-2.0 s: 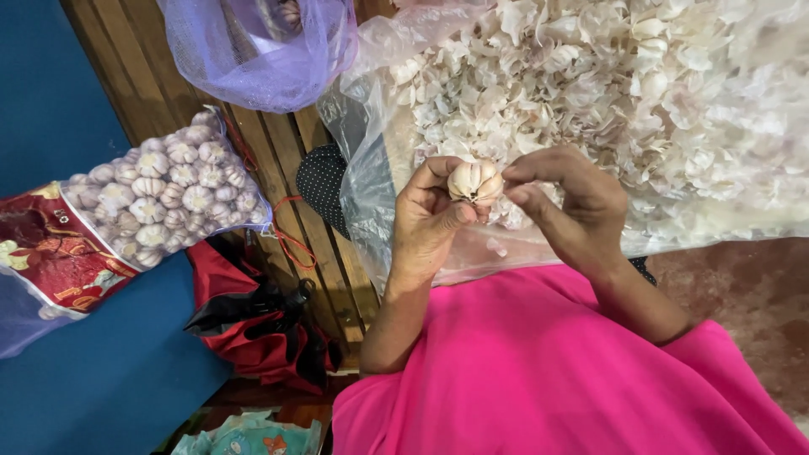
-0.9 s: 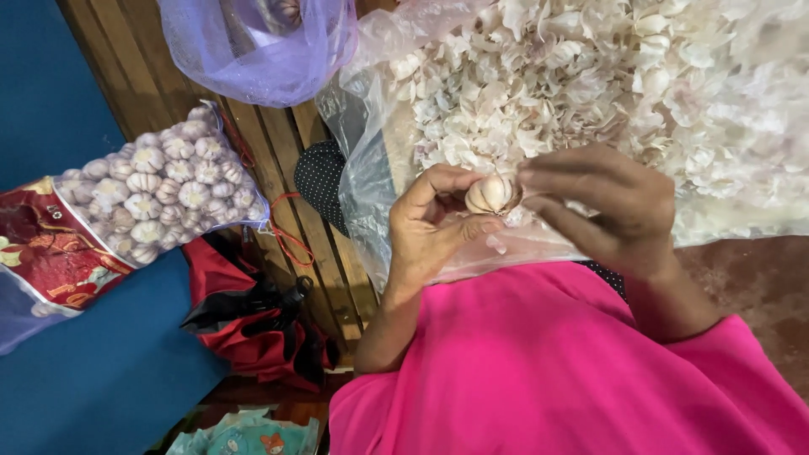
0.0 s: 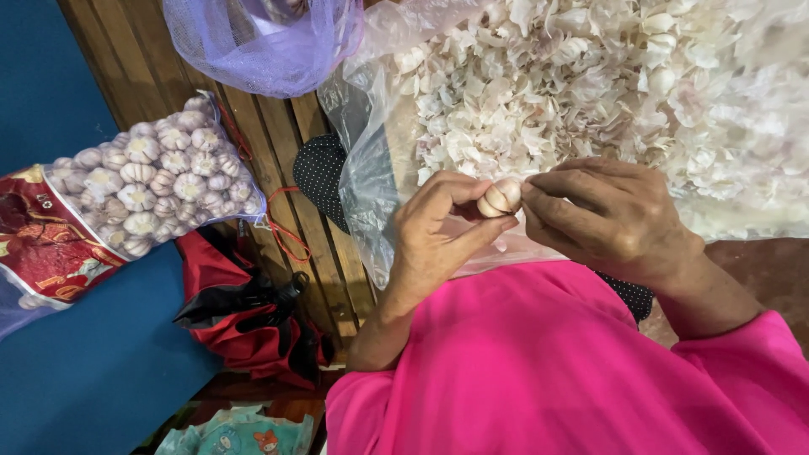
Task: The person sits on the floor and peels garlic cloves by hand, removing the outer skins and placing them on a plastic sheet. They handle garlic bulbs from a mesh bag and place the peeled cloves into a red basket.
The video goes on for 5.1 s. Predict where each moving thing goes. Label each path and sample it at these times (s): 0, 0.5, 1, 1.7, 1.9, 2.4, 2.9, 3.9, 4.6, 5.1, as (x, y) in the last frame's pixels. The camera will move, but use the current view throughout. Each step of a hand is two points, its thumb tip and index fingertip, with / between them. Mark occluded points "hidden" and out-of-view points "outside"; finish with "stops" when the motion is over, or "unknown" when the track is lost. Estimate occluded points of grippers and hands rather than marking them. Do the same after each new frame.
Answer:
garlic bulb with exposed cloves: (501, 197) (509, 213) (503, 208) (503, 221) (504, 224) (505, 226) (501, 222) (501, 219) (499, 222) (496, 231)
left hand: (514, 219)/(487, 191) (511, 241)/(497, 195) (504, 238)/(498, 190) (512, 244)/(498, 197) (512, 243)/(497, 199) (513, 245)/(497, 202) (514, 240)/(493, 200) (516, 234)/(498, 198) (514, 238)/(497, 202) (496, 254)/(487, 204)
right hand: (519, 209)/(528, 196) (541, 160)/(544, 170) (537, 214)/(526, 185) (524, 211)/(527, 208) (529, 205)/(522, 200) (530, 209)/(525, 203) (527, 212)/(524, 205) (522, 220)/(536, 213) (530, 212)/(533, 221) (560, 141)/(557, 128)

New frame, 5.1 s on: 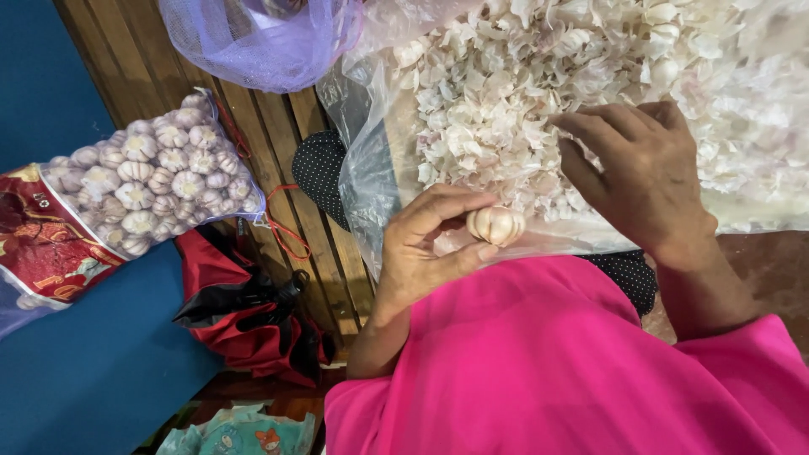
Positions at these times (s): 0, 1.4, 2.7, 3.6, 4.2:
garlic bulb with exposed cloves: (496, 225) (480, 188) (476, 180) stops
left hand: (496, 248)/(487, 198) (462, 202)/(487, 168) (472, 204)/(470, 158) (476, 202)/(467, 157) (481, 198)/(471, 157)
right hand: (559, 134)/(557, 121) (512, 199)/(506, 178) (497, 193)/(499, 162) (505, 190)/(503, 175) (503, 184)/(508, 183)

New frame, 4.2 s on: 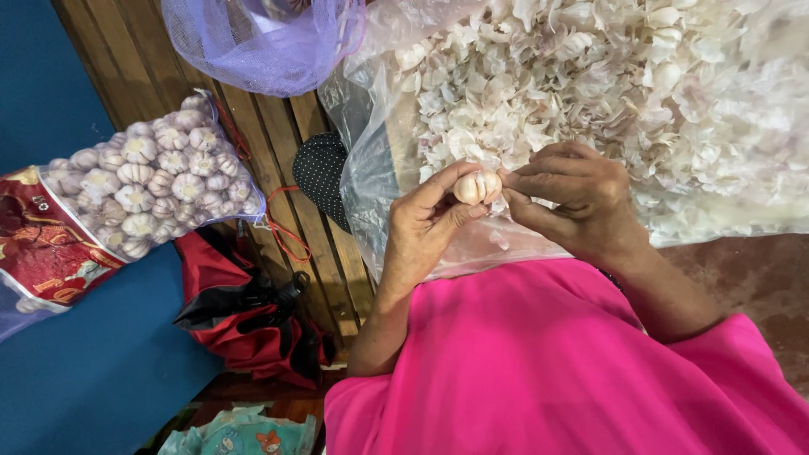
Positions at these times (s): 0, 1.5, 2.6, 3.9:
garlic bulb with exposed cloves: (478, 187) (495, 195) (506, 181) (522, 202)
left hand: (483, 205)/(473, 164) (488, 202)/(486, 191) (492, 199)/(484, 181) (470, 169)/(466, 167)
right hand: (505, 191)/(510, 190) (507, 223)/(493, 169) (498, 208)/(521, 167) (511, 227)/(534, 183)

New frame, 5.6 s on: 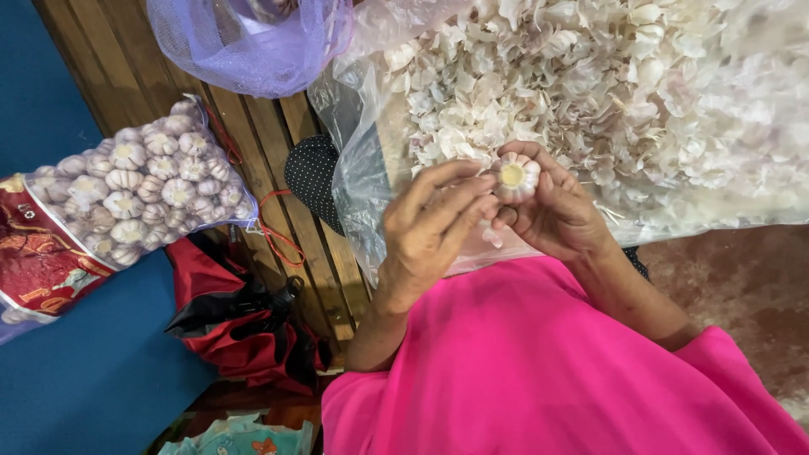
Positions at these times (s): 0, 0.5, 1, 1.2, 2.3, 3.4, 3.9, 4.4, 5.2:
garlic bulb with exposed cloves: (514, 177) (509, 184) (489, 182) (426, 152) hidden hidden hidden hidden hidden
left hand: (487, 196)/(489, 180) (480, 174)/(477, 165) (508, 202)/(499, 160) (437, 165)/(421, 133) (275, 164)/(268, 153) unknown
right hand: (546, 178)/(504, 150) (531, 190)/(508, 158) (519, 171)/(516, 165) (511, 166)/(499, 160) outside outside outside outside outside

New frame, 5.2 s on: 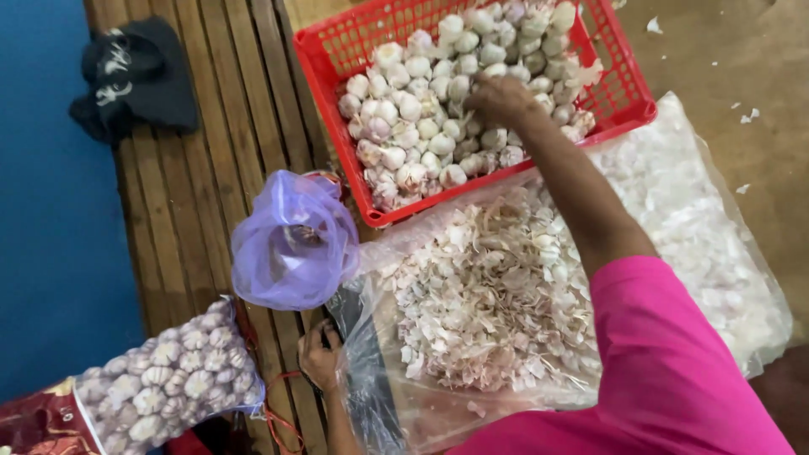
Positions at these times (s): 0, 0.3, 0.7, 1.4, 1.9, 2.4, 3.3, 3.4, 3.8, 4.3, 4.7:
white papery garlic bulb: hidden hidden hidden (513, 167) (490, 336) (493, 378) (536, 339) (533, 345) (540, 360) (516, 360) (544, 342)
left hand: (325, 330)/(327, 321) (320, 333)/(323, 327) (320, 336)/(323, 329) (318, 339)/(320, 335) (420, 391)/(411, 365) (492, 388)/(481, 374) (481, 380)/(479, 387) (468, 355)/(465, 352) (472, 354)/(472, 333) (503, 353)/(500, 308) (496, 343)/(495, 311)
right hand: (473, 104)/(476, 103) (501, 90)/(500, 87) (468, 124)/(455, 108) (528, 150)/(500, 154) (496, 308)/(468, 330) (490, 361)/(476, 368) (540, 318)/(521, 323) (538, 323)/(514, 333) (515, 363)/(515, 333) (517, 373)/(508, 339) (544, 339)/(534, 326)

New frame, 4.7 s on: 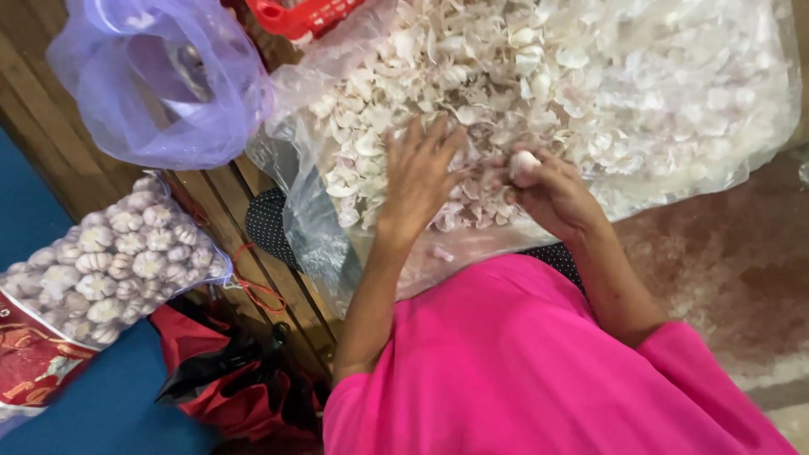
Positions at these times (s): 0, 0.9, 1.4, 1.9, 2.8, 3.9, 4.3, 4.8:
white papery garlic bulb: (525, 167) (468, 194) (468, 197) (464, 196) (470, 200) (462, 209) stops
left hand: (467, 176)/(465, 136) (463, 205)/(459, 191) (464, 213)/(459, 196) (457, 204)/(457, 198) (457, 206)/(444, 183) (427, 198)/(422, 192) (449, 220)/(445, 212) (439, 203)/(441, 197)
right hand: (524, 164)/(513, 149) (487, 177)/(453, 179) (492, 180)/(459, 186) (477, 184)/(453, 185) (490, 177)/(464, 180) (481, 207)/(457, 191) (459, 221)/(455, 186) (457, 226)/(454, 185)

